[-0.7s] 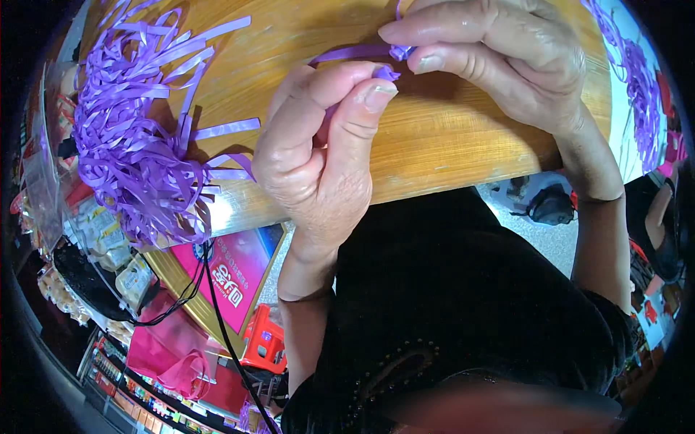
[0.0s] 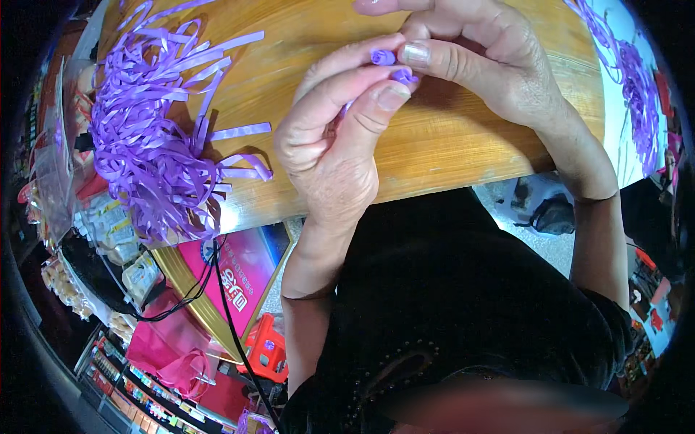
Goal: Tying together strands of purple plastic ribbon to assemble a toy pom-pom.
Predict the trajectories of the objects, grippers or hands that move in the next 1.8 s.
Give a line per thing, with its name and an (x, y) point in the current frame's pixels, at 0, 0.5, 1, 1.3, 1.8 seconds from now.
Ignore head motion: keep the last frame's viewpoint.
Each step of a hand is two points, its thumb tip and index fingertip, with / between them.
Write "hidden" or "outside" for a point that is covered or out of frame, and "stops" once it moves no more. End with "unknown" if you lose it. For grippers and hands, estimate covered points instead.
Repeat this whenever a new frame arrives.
purple ribbon strand with knotted ends: (393, 67) (398, 86) (393, 67) (418, 51) (389, 47)
left hand: (402, 95)/(393, 67) (384, 109)/(375, 83) (204, 99)/(204, 83) (278, 86)/(273, 61) (378, 71)/(368, 54)
right hand: (430, 64)/outside (418, 110)/(399, 115) unknown

